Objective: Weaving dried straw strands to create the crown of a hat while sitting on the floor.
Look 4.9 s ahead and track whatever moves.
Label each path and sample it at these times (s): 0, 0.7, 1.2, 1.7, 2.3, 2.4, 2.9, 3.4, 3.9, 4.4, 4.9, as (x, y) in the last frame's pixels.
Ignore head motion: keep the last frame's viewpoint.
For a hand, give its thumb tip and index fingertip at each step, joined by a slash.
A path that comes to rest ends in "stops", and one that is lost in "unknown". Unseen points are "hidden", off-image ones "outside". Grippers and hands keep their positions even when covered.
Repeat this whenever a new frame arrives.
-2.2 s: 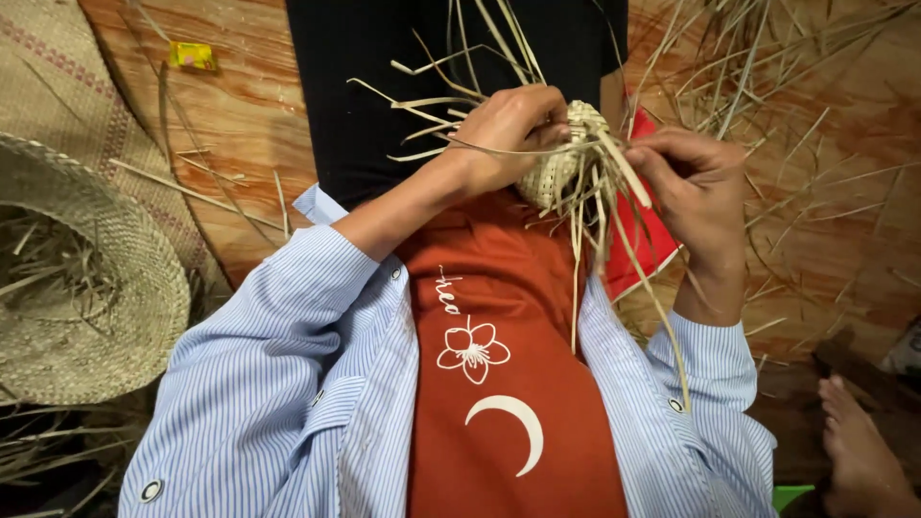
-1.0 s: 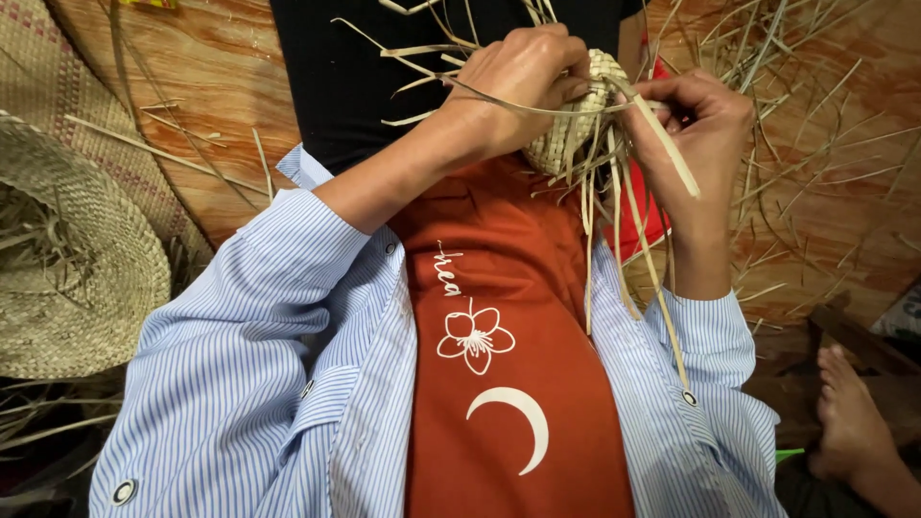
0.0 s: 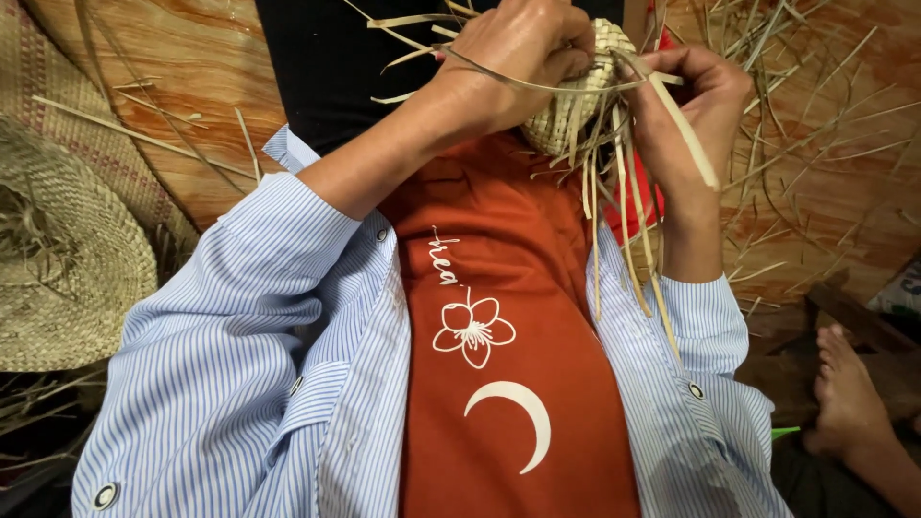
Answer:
small woven straw piece with loose strands: (578, 92) (578, 92) (576, 94) (574, 94) (565, 89) (558, 97) (564, 104) (563, 106) (580, 112) (577, 117) (590, 127)
left hand: (570, 60)/(572, 65) (569, 62)/(586, 59) (561, 66)/(582, 67) (538, 78)/(569, 81) (563, 41)/(555, 32) (595, 37)/(599, 34) (599, 39)/(598, 41) (601, 51)/(576, 60) (625, 47)/(599, 69) (620, 41)/(586, 69) (610, 81)/(581, 94)
right hand: (629, 67)/(635, 66) (623, 77)/(633, 78) (615, 79)/(627, 79) (608, 87)/(617, 92) (607, 66)/(606, 58) (609, 63)/(610, 66) (611, 67)/(614, 71) (611, 83)/(617, 79) (630, 81)/(640, 80) (611, 82)/(620, 86) (622, 85)/(624, 84)

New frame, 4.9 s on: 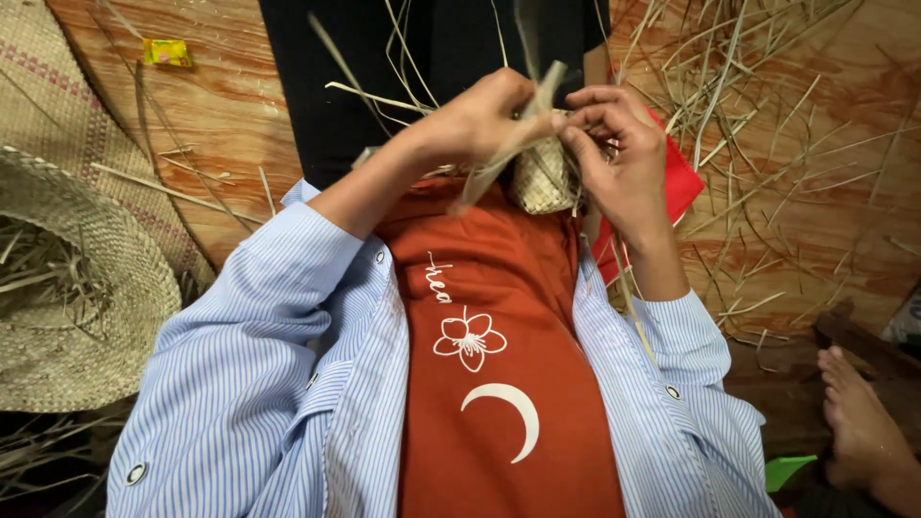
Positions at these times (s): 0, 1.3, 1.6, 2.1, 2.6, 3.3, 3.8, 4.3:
small woven straw piece with loose strands: (544, 165) (553, 172) (555, 172) (555, 171) (567, 142) (589, 80) (594, 54) (590, 62)
left hand: (555, 128)/(534, 140) (543, 152)/(536, 161) (538, 153)/(548, 151) (549, 130)/(520, 151) (555, 102)/(524, 133) (584, 85)/(564, 106) (574, 48)/(558, 79) (571, 16)/(553, 58)
right hand: (565, 131)/(566, 130) (568, 144)/(572, 150) (573, 146)/(575, 152) (562, 148)/(568, 150) (551, 143)/(582, 130) (583, 113)/(588, 105) (571, 116)/(568, 108) (515, 156)/(504, 147)

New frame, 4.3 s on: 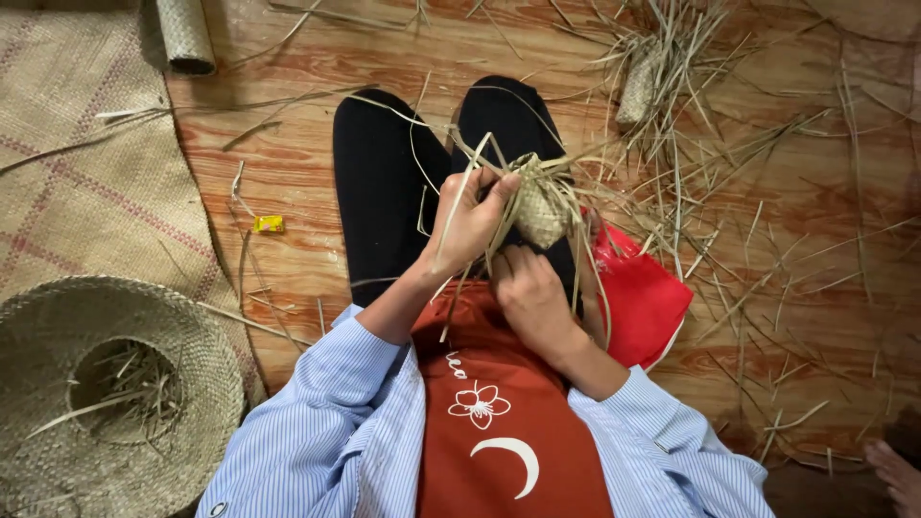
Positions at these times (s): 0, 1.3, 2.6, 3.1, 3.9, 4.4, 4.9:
small woven straw piece with loose strands: (538, 201) (514, 231) (528, 246) (526, 242) (516, 247) (530, 218) (528, 220)
left hand: (516, 179)/(512, 201) (512, 222)/(510, 227) (525, 240)/(524, 231) (524, 251)/(525, 237) (529, 243)/(527, 227) (527, 229)/(516, 233) (534, 234)/(535, 238)
right hand: (505, 266)/(496, 260) (531, 234)/(536, 216) (547, 258)/(547, 255) (543, 246)/(547, 242) (540, 259)/(541, 205) (559, 223)/(558, 209) (539, 233)/(543, 216)

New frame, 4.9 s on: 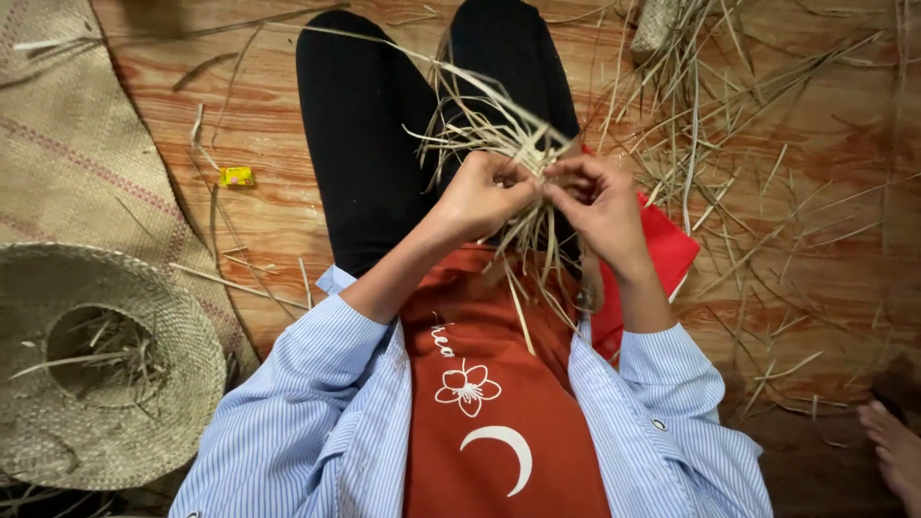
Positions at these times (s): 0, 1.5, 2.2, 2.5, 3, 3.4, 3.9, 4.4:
small woven straw piece with loose strands: (530, 173) (513, 172) (512, 169) (508, 169) (508, 166) (509, 164) (518, 181) (515, 183)
left hand: (536, 191)/(537, 195) (516, 199)/(526, 197) (517, 195)/(523, 195) (512, 198)/(524, 192) (509, 198)/(521, 189) (509, 184)/(517, 186) (533, 186)/(523, 190) (532, 190)/(523, 194)
right hand: (542, 188)/(547, 168) (552, 164)/(563, 166) (553, 165)/(566, 164) (550, 164)/(561, 163) (548, 166)/(561, 159) (543, 182)/(556, 177) (664, 190)/(654, 191) (614, 199)/(592, 201)

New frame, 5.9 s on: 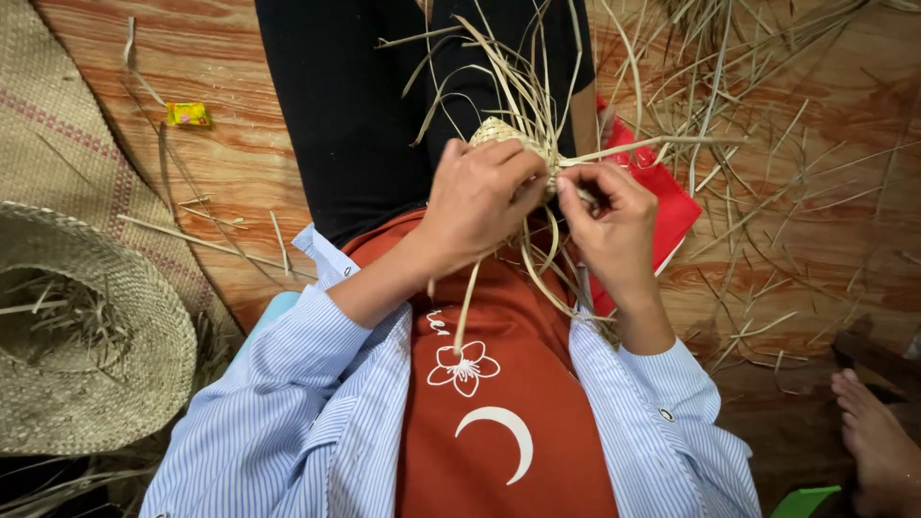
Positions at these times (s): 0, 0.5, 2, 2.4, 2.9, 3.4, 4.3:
small woven straw piece with loose strands: (514, 151) (521, 155) (531, 160) (532, 161) (527, 163) stops
left hand: (540, 185)/(532, 181) (509, 191)/(501, 191) (511, 181)/(512, 181) (506, 185)/(509, 183) (499, 189)/(505, 190) (508, 190)/(510, 185) (492, 189)/(494, 191)
right hand: (561, 182)/(563, 177) (564, 185)/(569, 179) (581, 188)/(586, 189) (582, 191)/(588, 192) (582, 191)/(583, 192) (578, 190)/(586, 190) (563, 186)/(566, 186)

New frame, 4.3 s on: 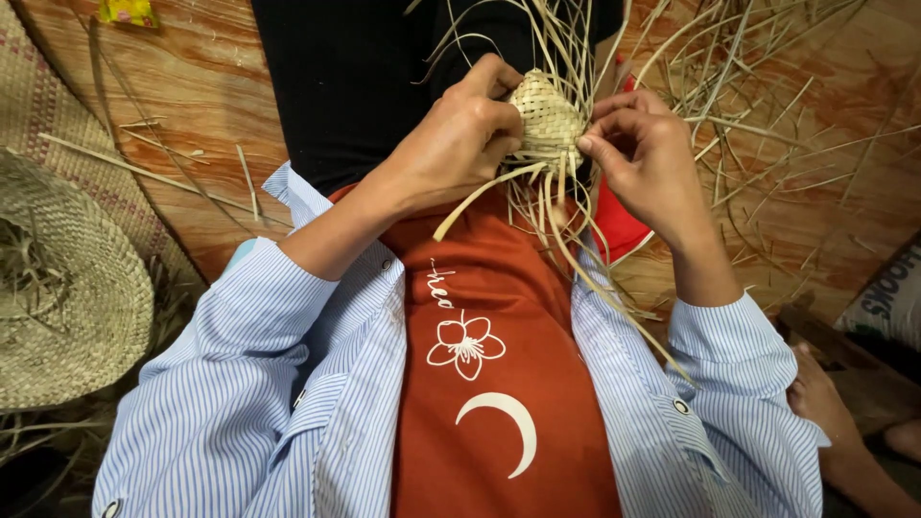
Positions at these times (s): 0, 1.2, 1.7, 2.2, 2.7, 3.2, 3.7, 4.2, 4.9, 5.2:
small woven straw piece with loose strands: (547, 118) (558, 99) (570, 103) (568, 104) (566, 107) (565, 107) (567, 114) (564, 111) (584, 80) (567, 77)
left hand: (509, 143)/(511, 145) (550, 137)/(554, 123) (568, 138)/(572, 121) (533, 142)/(563, 130) (552, 145)/(561, 144) (534, 153)/(540, 149) (575, 124)/(574, 57) (569, 115)/(569, 54) (570, 106)/(530, 60) (571, 100)/(536, 39)
right hand: (586, 145)/(589, 145) (613, 139)/(613, 136) (618, 152)/(621, 145) (610, 155)/(617, 137) (602, 155)/(611, 152) (596, 153)/(598, 152) (593, 146)/(601, 144) (608, 148)/(611, 141) (630, 123)/(649, 124) (593, 114)/(614, 96)

